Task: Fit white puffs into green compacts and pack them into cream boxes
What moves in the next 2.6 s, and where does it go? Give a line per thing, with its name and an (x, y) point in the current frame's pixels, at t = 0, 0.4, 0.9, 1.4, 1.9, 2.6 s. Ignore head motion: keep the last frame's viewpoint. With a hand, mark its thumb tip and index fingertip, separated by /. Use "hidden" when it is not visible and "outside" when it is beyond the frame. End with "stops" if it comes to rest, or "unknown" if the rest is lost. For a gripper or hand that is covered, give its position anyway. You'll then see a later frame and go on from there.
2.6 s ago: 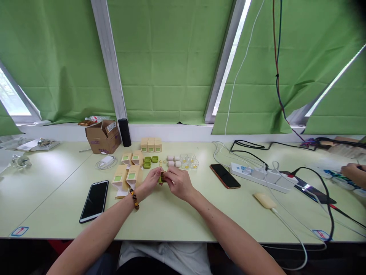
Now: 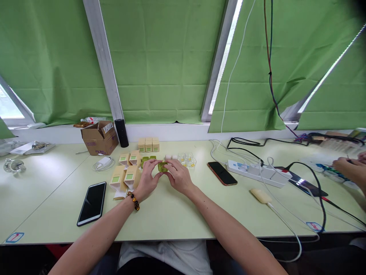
green compact: (162, 167) (162, 166) (163, 166) (162, 166) (168, 161) (165, 164)
right hand: (167, 170)/(163, 167) (167, 170)/(162, 167) (167, 170)/(161, 168) (166, 171)/(162, 169) (173, 161)/(167, 164) (170, 163)/(166, 166)

